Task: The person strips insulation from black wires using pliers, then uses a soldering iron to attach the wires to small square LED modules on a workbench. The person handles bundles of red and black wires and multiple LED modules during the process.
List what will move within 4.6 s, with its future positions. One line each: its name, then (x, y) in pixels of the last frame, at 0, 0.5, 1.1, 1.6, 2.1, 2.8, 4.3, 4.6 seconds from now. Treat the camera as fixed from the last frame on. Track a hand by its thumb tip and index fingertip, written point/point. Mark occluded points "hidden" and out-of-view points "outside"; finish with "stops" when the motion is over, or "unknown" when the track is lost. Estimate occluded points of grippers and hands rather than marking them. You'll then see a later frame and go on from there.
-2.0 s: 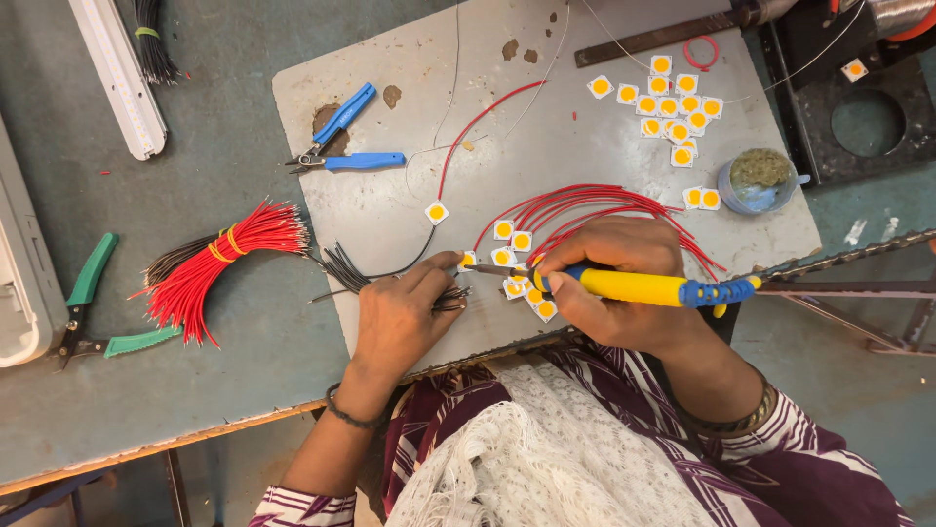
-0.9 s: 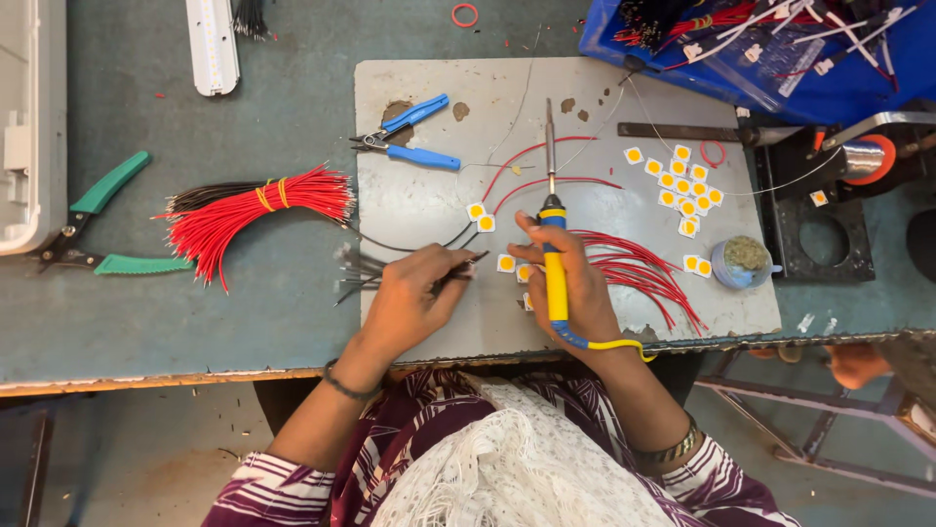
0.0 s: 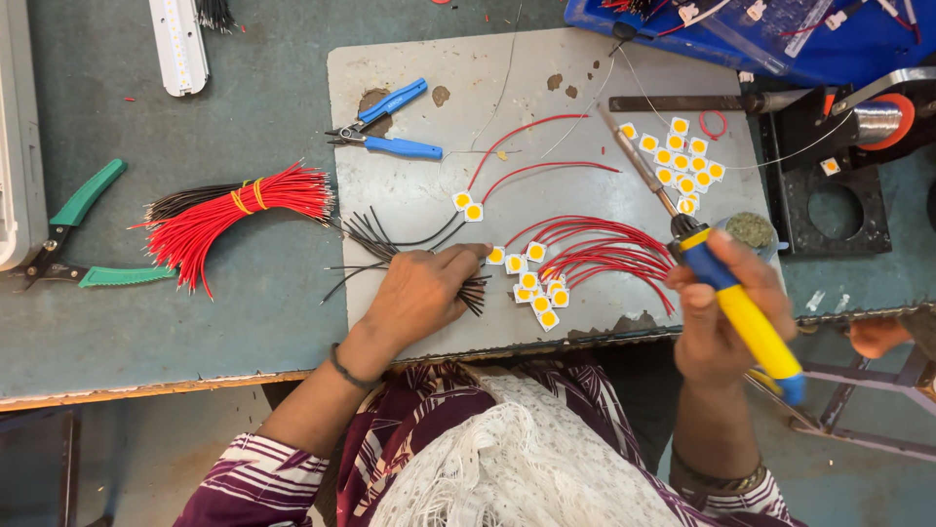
yellow and blue soldering iron: (717, 281) (720, 302) (640, 291) (623, 283) (611, 296) (614, 292) (533, 224) (520, 265)
handful of black wires: (405, 262) (399, 261) (399, 264) (397, 264) (398, 264) (400, 263) (381, 276) (391, 299)
square LED module with red lead: (496, 255) (492, 257) (491, 256) (493, 255) (491, 255) (493, 254) (487, 237) (491, 237)
left hand: (467, 283)/(478, 258) (472, 276)/(472, 264) (469, 278)/(468, 268) (469, 278)/(471, 266) (472, 276)/(473, 264) (477, 282)/(482, 256) (442, 266)/(434, 253) (454, 314)/(451, 300)
right hand: (693, 289)/(715, 246) (705, 289)/(696, 274) (602, 281)/(611, 273) (585, 275)/(594, 268) (575, 286)/(581, 277) (578, 280)/(585, 273) (490, 266)/(502, 219) (496, 291)/(496, 265)

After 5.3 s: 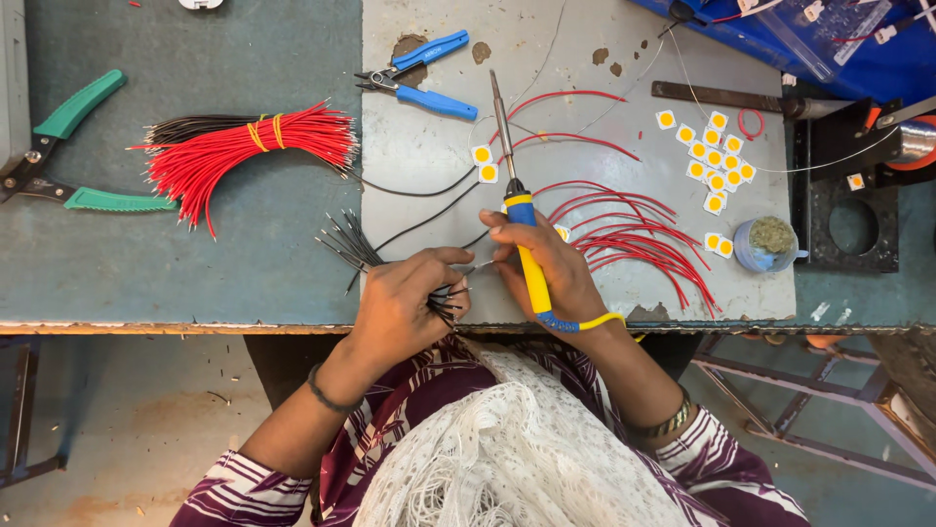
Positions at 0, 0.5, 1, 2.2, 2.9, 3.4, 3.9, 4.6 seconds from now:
yellow and blue soldering iron: (524, 227) (531, 255) (675, 271) (647, 324) (634, 342) (660, 345) (636, 345) (629, 348)
square LED module with red lead: (484, 265) (491, 281) stops
left hand: (464, 287)/(452, 279) (453, 313)/(468, 285) (454, 329)/(476, 281) (456, 332)/(470, 293) (457, 324)/(470, 291) (462, 327)/(467, 295) stops
right hand: (499, 268)/(500, 235) (520, 276)/(507, 259) (666, 298)/(679, 245) (622, 312)/(627, 307) (611, 334)/(614, 323) (633, 330)/(638, 322) (607, 338)/(614, 325) (597, 338)/(607, 326)

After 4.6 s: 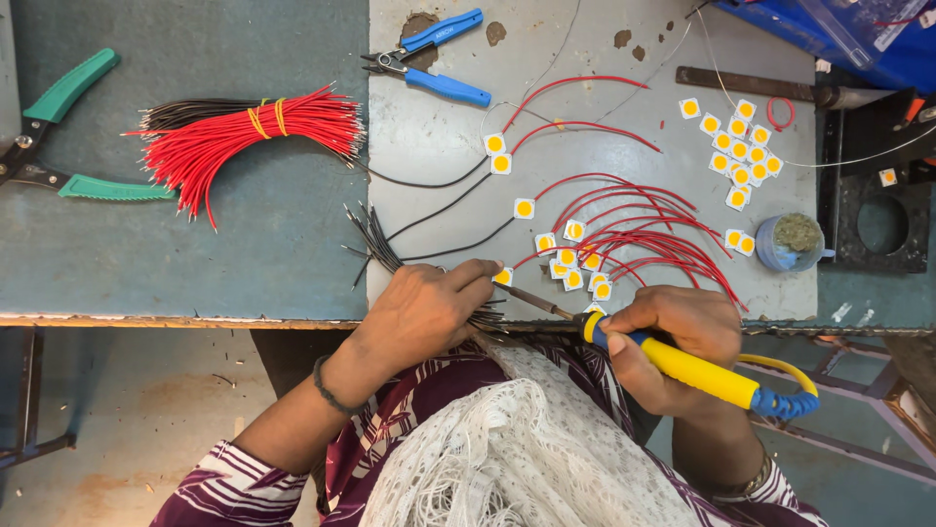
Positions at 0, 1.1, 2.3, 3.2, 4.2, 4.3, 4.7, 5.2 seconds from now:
yellow and blue soldering iron: (643, 348) outside (793, 141) (777, 121) (786, 130) (788, 134) (815, 196) (786, 215)
handful of black wires: (407, 277) (399, 283) (400, 281) (403, 279) (405, 279) (405, 279) (387, 262) (394, 245)
square LED module with red lead: (502, 275) (502, 282) (501, 279) (503, 278) (503, 278) (503, 277) (480, 204) (477, 190)
left hand: (472, 320)/(480, 289) (458, 332)/(472, 300) (464, 316)/(470, 292) (469, 316)/(476, 289) (472, 314)/(477, 289) (471, 314)/(476, 290) (458, 257)/(457, 235) (472, 240)/(474, 219)
right hand: (611, 338)/(621, 325) outside (792, 114)/(786, 127) (770, 98)/(766, 104) (788, 107)/(781, 115) (795, 113)/(790, 118) (846, 185)/(821, 180) (842, 204)/(801, 203)

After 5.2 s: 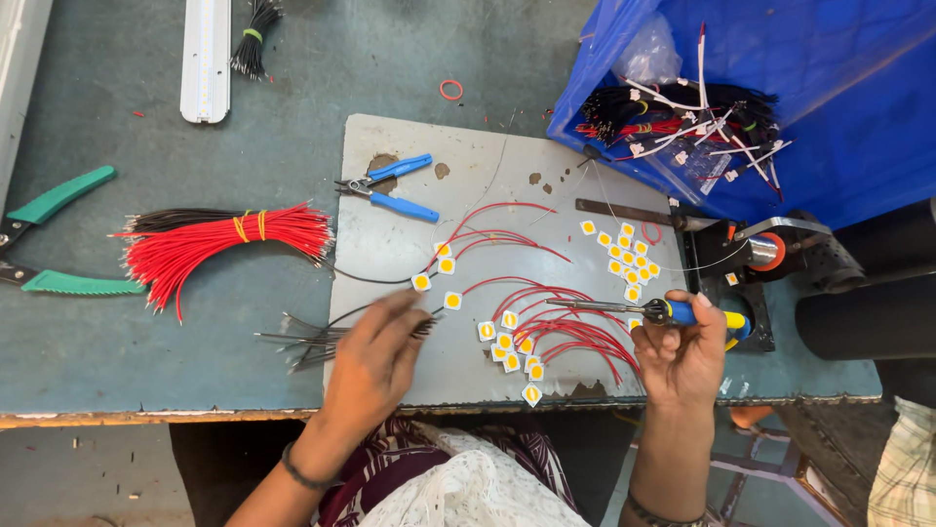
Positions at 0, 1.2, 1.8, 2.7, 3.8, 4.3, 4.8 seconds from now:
yellow and blue soldering iron: (670, 310) (675, 332) (671, 331) (666, 335) (641, 348) (585, 362) (564, 363)
handful of black wires: (348, 337) (401, 343) (356, 339) (368, 373) (346, 363) stops
left hand: (419, 332)/(422, 313) (481, 367)/(480, 338) (449, 342)/(437, 318) (435, 365)/(433, 344) (434, 377)/(429, 345) (429, 372)/(419, 359) (422, 371)/(412, 360)
right hand: (706, 301)/(678, 301) (718, 327)/(687, 326) (709, 328)/(681, 326) (703, 333)/(676, 329) (665, 338)/(642, 342) (566, 348)/(557, 342) (540, 351)/(535, 343)

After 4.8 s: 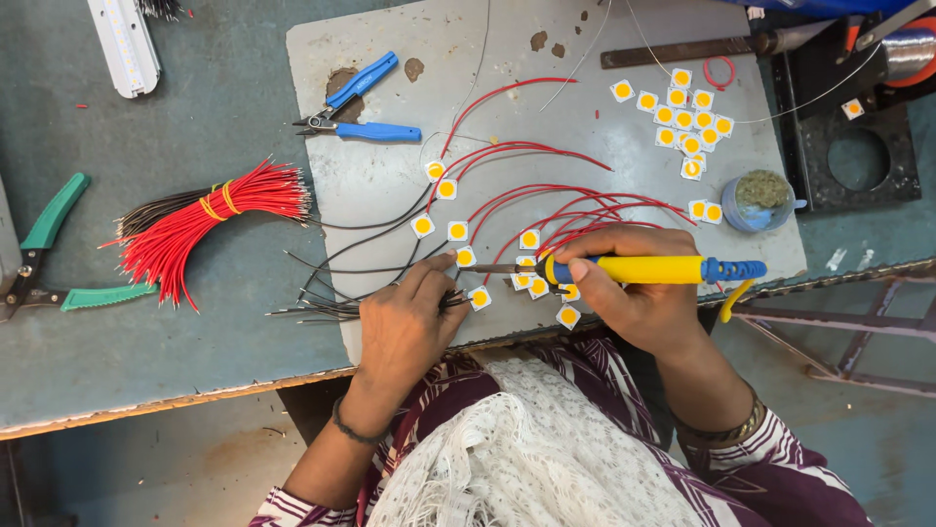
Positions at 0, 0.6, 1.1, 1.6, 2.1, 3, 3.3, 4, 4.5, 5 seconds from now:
yellow and blue soldering iron: (607, 269) (595, 289) (615, 282) (673, 259) (684, 262) (683, 261) (684, 261) (690, 296) (645, 315) (644, 320)
handful of black wires: (373, 307) (372, 308) (369, 309) (364, 312) (383, 345) (386, 349) (398, 350) (407, 355) stops
square LED module with red lead: (465, 256) (462, 257) (461, 258) (459, 229) stops
left hand: (459, 297)/(445, 289) (455, 295)/(442, 289) (454, 296)/(441, 289) (429, 275)/(425, 263) (464, 327)/(458, 320) (471, 324)/(466, 321) (474, 332)/(464, 342) (481, 330)/(469, 337) stops
right hand: (575, 261)/(570, 251) (558, 279)/(555, 269) (574, 269)/(572, 256) (671, 250)/(656, 234) (692, 257)/(674, 243) (686, 255)/(674, 240) (689, 255)/(677, 242) (674, 286)/(665, 275) (607, 312)/(610, 298) (604, 313)/(607, 300)

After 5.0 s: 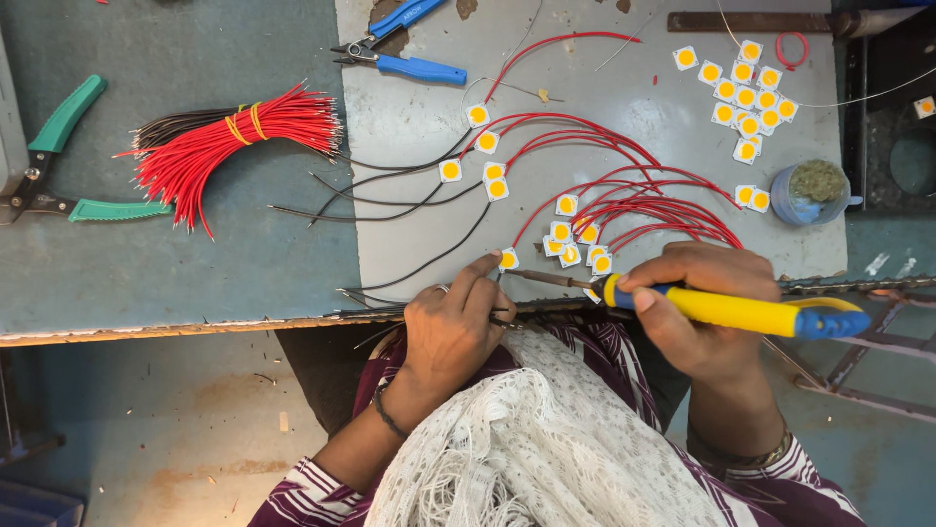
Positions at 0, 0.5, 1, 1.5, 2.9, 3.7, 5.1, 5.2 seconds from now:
yellow and blue soldering iron: (676, 302) (677, 292) (672, 292) (680, 293) (685, 210) (604, 201) (700, 285) (685, 284)
handful of black wires: (418, 313) (417, 311) (417, 311) (417, 312) (415, 298) (428, 283) (404, 278) (403, 278)
square LED module with red lead: (507, 259) (508, 259) (509, 259) (508, 259) (505, 247) (489, 207) stops
left hand: (498, 299)/(487, 299) (500, 298)/(490, 297) (499, 300)/(489, 298) (499, 297)/(488, 297) (492, 284)/(483, 271) (491, 244)/(489, 226) (491, 289)/(483, 268) (492, 288)/(484, 267)
right hand: (636, 290)/(637, 278) (638, 282)/(640, 271) (633, 285)/(635, 274) (641, 285)/(644, 273) (664, 233)/(665, 188) (570, 245)/(581, 204) (673, 274)/(677, 265) (654, 270)/(660, 264)

